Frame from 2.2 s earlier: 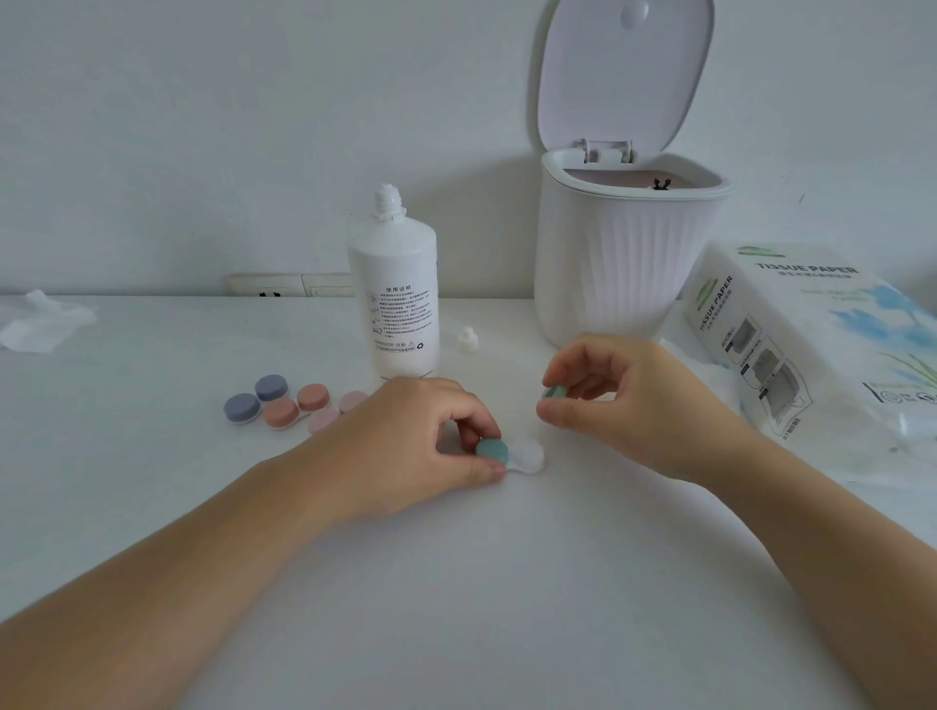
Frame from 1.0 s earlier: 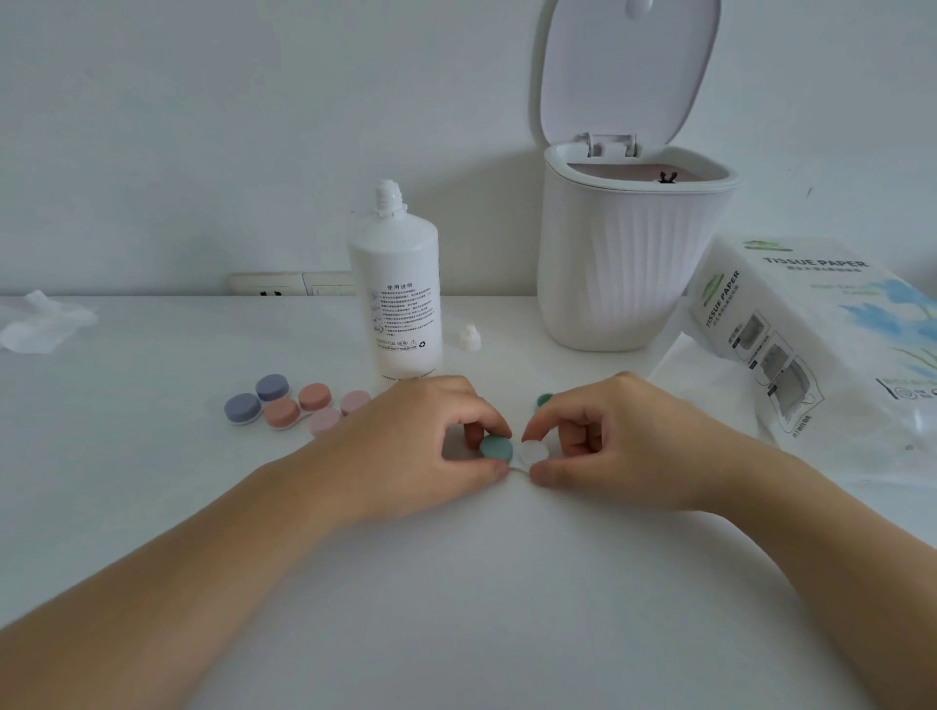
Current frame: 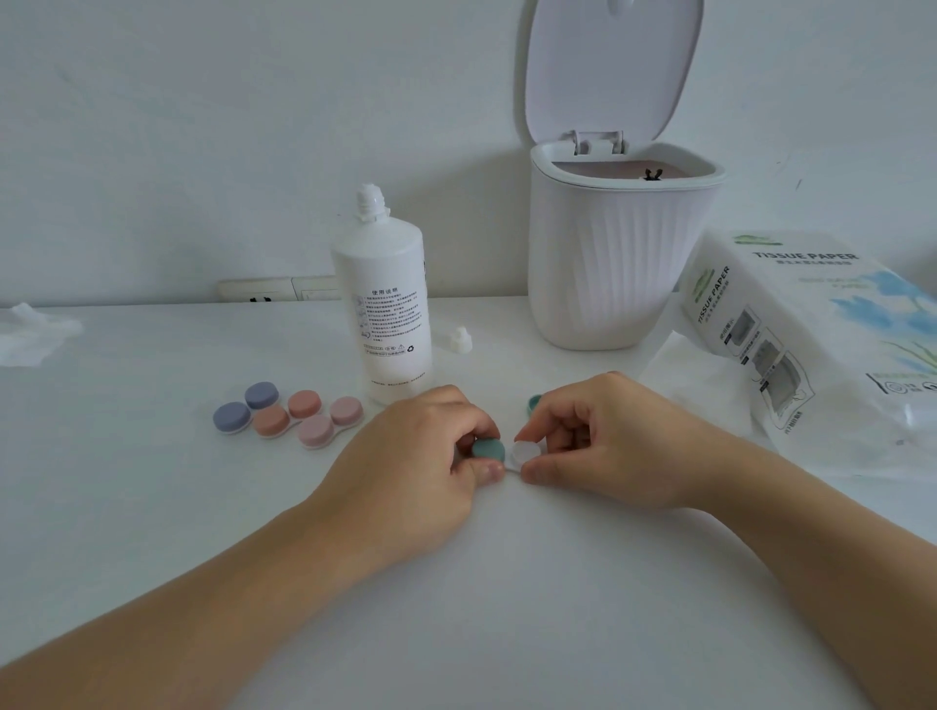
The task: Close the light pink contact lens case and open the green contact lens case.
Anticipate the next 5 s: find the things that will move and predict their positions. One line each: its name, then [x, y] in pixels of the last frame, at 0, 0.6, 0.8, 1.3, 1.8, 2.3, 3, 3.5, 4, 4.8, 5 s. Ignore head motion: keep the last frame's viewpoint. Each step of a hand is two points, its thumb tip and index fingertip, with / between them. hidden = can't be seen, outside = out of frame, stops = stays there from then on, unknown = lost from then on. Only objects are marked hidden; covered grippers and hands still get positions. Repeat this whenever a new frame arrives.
green lens case cap: [489, 451] [490, 448] [490, 447] [489, 448] [491, 455] [490, 461] [488, 458] [488, 460] [479, 406] [464, 431] [464, 431]
left hand: [499, 462]/[498, 449] [501, 461]/[497, 447] [503, 458]/[496, 447] [525, 467]/[474, 447] [499, 477]/[522, 439] [494, 478]/[476, 440] [497, 484]/[512, 441] [517, 500]/[519, 425] [493, 418]/[499, 405] [477, 431]/[492, 408] [500, 469]/[496, 412]

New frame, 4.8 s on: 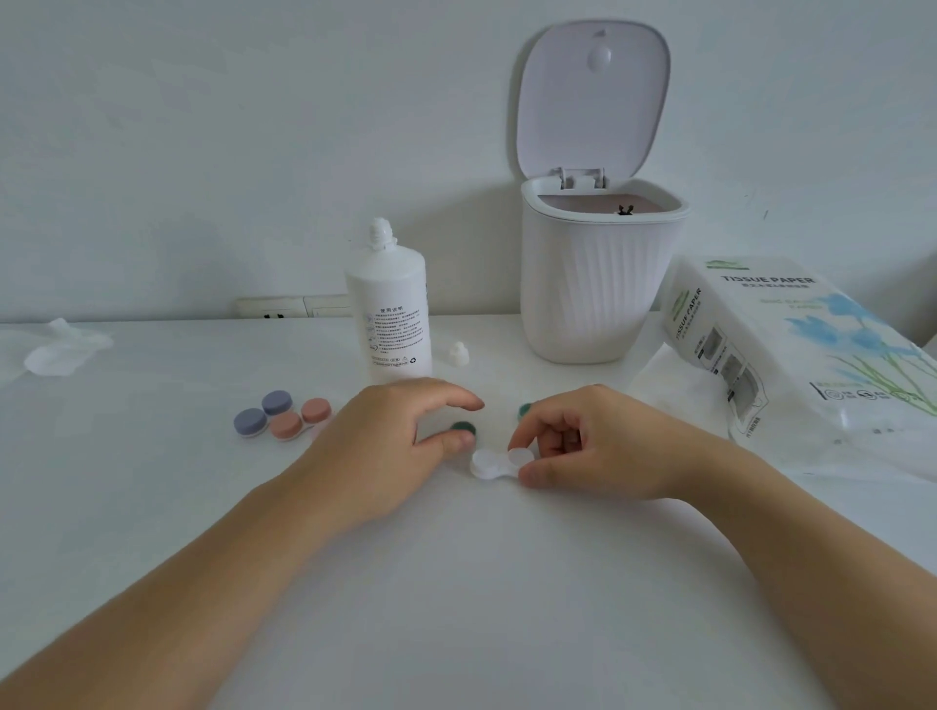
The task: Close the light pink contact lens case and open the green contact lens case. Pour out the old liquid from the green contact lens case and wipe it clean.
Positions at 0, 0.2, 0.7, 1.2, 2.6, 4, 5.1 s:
white contact lens case base: [504, 464] [502, 460] [501, 448] [504, 441] [532, 349] [566, 169] [588, 140]
white tissue sheet: [678, 388] [678, 388] [678, 388] [678, 388] [608, 392] [610, 405] [612, 400]
left hand: [472, 434]/[485, 413] [491, 464]/[488, 415] [498, 474]/[494, 442] [495, 455]/[491, 423] [522, 356]/[510, 348] [562, 150]/[583, 157] [603, 118]/[596, 123]
right hand: [521, 473]/[516, 459] [520, 471]/[514, 454] [519, 463]/[513, 444] [520, 454]/[516, 432] [620, 404]/[633, 422] [609, 386]/[606, 396] [607, 387]/[605, 394]

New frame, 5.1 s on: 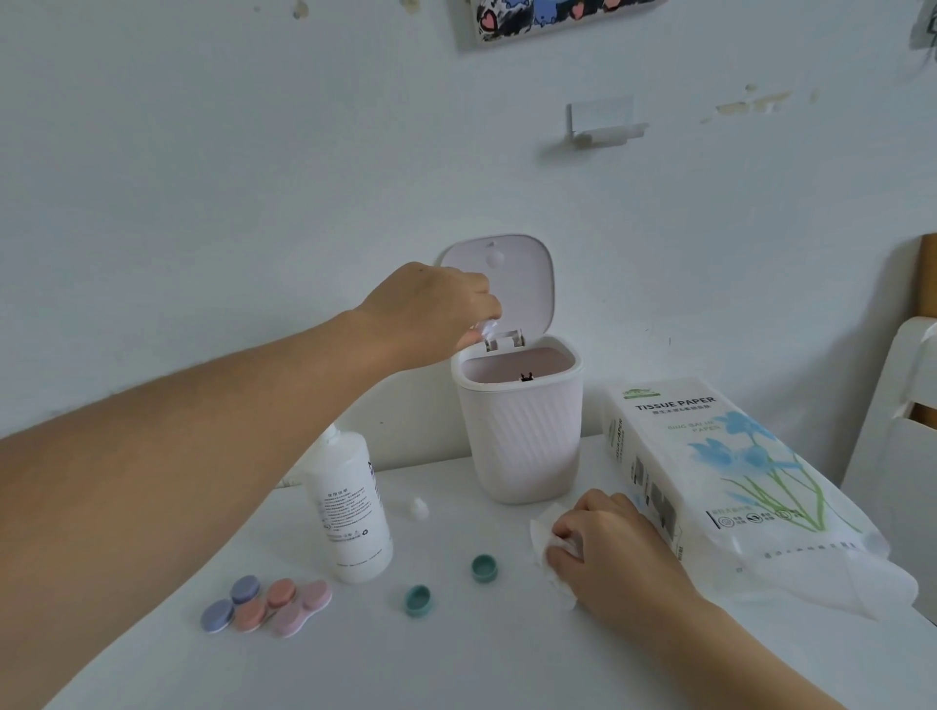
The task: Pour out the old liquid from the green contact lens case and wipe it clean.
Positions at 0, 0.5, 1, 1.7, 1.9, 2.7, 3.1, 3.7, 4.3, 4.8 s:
white contact lens case base: [488, 328] [483, 342] [479, 373] [442, 544] [434, 547] [426, 568] [431, 561] [427, 563] stops
white tissue sheet: [553, 543] [553, 544] [554, 548] [462, 491] [448, 526] [443, 558] [438, 603] [439, 576] [437, 553] [443, 563]
left hand: [493, 314]/[493, 313] [476, 324]/[483, 328] [476, 387]/[469, 371] [435, 562]/[424, 524] [437, 566]/[424, 526] [438, 590]/[416, 558] [430, 573]/[430, 539] [443, 585]/[418, 551] [444, 592]/[410, 565] [430, 586]/[415, 543]
right hand: [548, 530]/[552, 534] [550, 528]/[550, 538] [552, 529]/[558, 541] [479, 467]/[472, 473] [463, 505]/[447, 514] [449, 544]/[447, 586] [435, 585]/[452, 630] [441, 560]/[444, 605] [449, 533]/[437, 580] [441, 561]/[435, 594]

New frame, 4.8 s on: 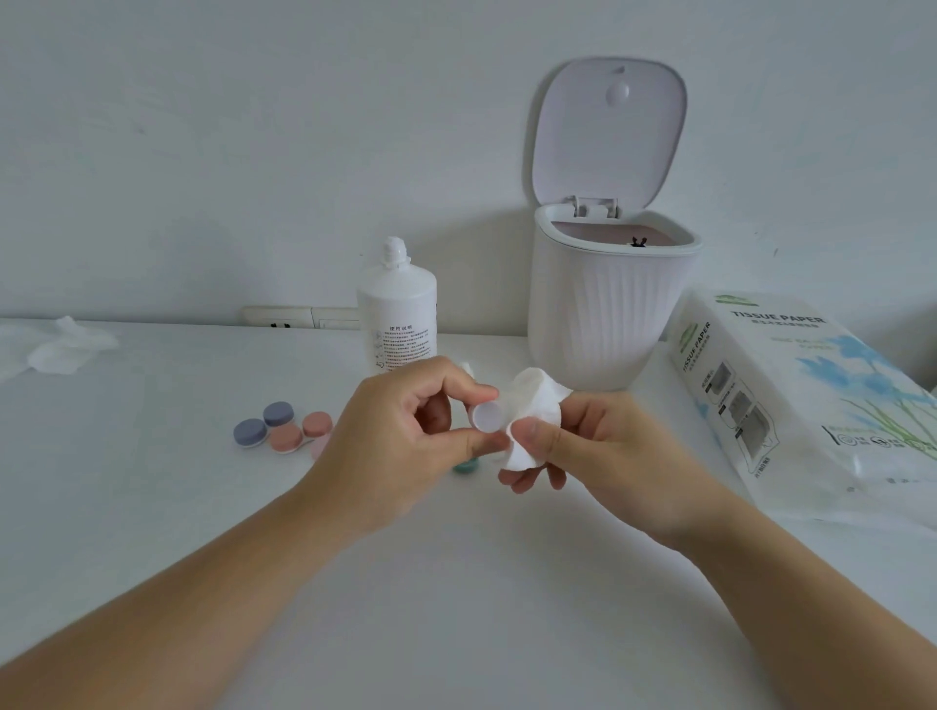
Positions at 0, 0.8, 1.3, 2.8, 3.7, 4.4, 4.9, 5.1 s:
white contact lens case base: [498, 417] [492, 424] [497, 421] [498, 406] [498, 439] [499, 440] [497, 443] [497, 449]
white tissue sheet: [533, 416] [526, 411] [527, 437] [534, 413] [519, 465] [519, 472] [537, 428] [517, 483]
left hand: [505, 439]/[490, 394] [522, 442]/[482, 411] [498, 441]/[495, 406] [505, 425]/[505, 380] [508, 456]/[508, 416] [507, 459]/[518, 421] [526, 472]/[494, 429] [511, 470]/[517, 438]
right hand: [516, 418]/[500, 450] [522, 405]/[525, 465] [530, 401]/[504, 451] [516, 410]/[511, 450] [503, 456]/[524, 500] [500, 467]/[528, 516] [520, 424]/[541, 481] [502, 480]/[530, 524]

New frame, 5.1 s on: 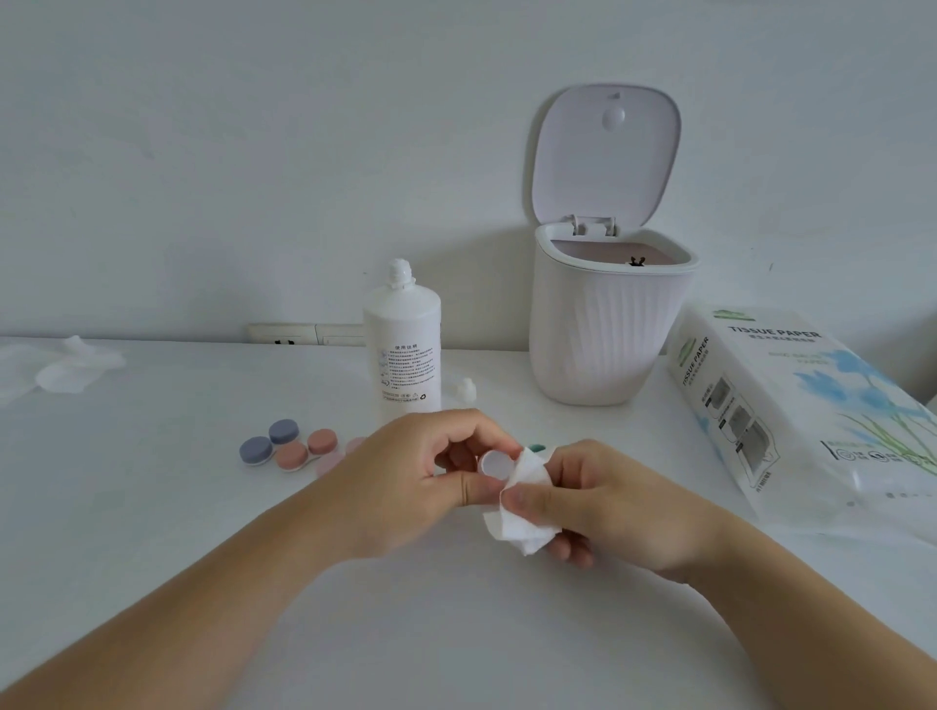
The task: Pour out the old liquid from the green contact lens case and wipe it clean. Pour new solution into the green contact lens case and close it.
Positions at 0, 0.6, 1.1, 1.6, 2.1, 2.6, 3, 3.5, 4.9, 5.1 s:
white contact lens case base: [502, 467] [499, 463] [504, 438] [510, 441] [501, 422] [513, 442] [539, 419] [540, 430] [529, 437] [526, 442]
white tissue sheet: [524, 502] [537, 460] [546, 420] [632, 395] [671, 403] stops
white lens solution bottle: [404, 347] [404, 347] [404, 347] [404, 347] [404, 347] [404, 347] [404, 347] [406, 360] [410, 378] [408, 380]
left hand: [517, 487]/[522, 456] [527, 492]/[501, 452] [517, 465]/[495, 432] [515, 457]/[495, 435] [503, 440]/[488, 411] [513, 460]/[498, 428] [403, 358]/[346, 288] [437, 381]/[384, 312] [386, 396]/[422, 338] [379, 399]/[423, 339]
right hand: [508, 498]/[536, 541] [518, 454]/[554, 504] [535, 424]/[539, 440] [644, 404]/[655, 410] [524, 447]/[506, 417] [518, 462]/[509, 444] [547, 432]/[545, 422] [541, 445]/[544, 433] [534, 455]/[537, 426] [531, 461]/[533, 429]

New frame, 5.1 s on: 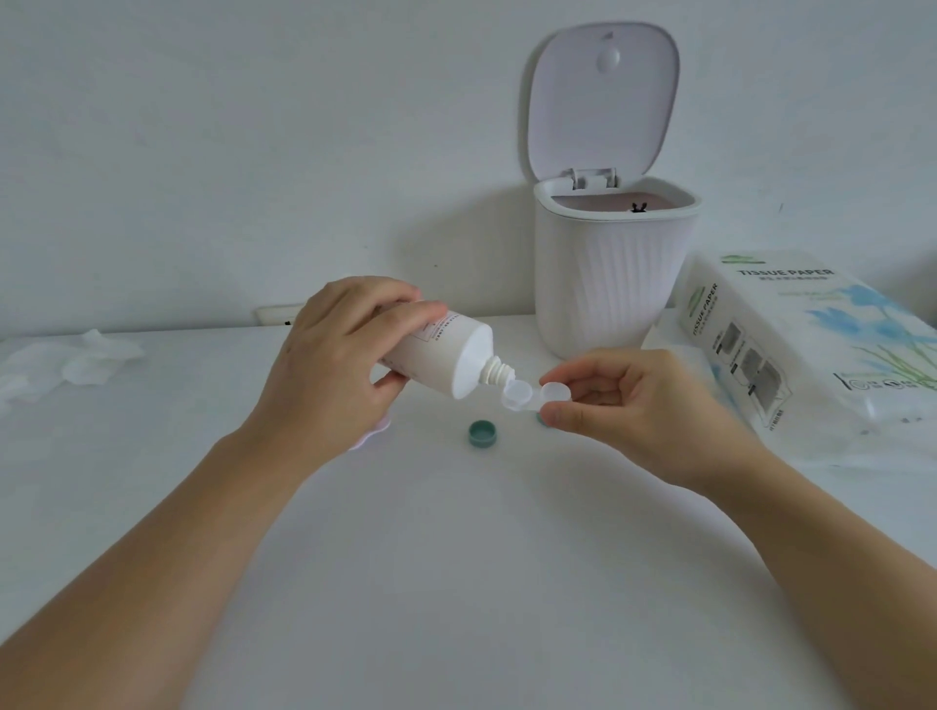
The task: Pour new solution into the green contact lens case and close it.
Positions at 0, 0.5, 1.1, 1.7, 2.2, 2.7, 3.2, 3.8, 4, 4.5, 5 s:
white contact lens case base: [536, 395] [533, 398] [532, 405] [531, 405] [532, 404] [531, 403] [533, 401] [536, 392] [536, 403] [531, 454] [523, 456]
white lens solution bottle: [416, 343] [417, 330] [420, 336] [422, 336] [421, 335] [421, 334] [421, 333] [411, 339] [406, 336] [398, 327] [397, 329]
left hand: [390, 366]/[427, 303] [381, 365]/[424, 286] [388, 367]/[430, 304] [383, 370]/[429, 306] [379, 371]/[426, 306] [378, 371]/[425, 307] [381, 367]/[425, 304] [391, 388]/[411, 302] [396, 390]/[404, 299] [413, 375]/[401, 293] [416, 377]/[402, 294]
right hand: [542, 413]/[542, 383] [538, 414]/[539, 389] [536, 419]/[536, 394] [535, 418]/[537, 398] [537, 417]/[537, 399] [537, 416]/[537, 400] [539, 413]/[540, 401] [545, 400]/[543, 378] [543, 414]/[545, 391] [539, 459]/[528, 432] [539, 447]/[550, 422]

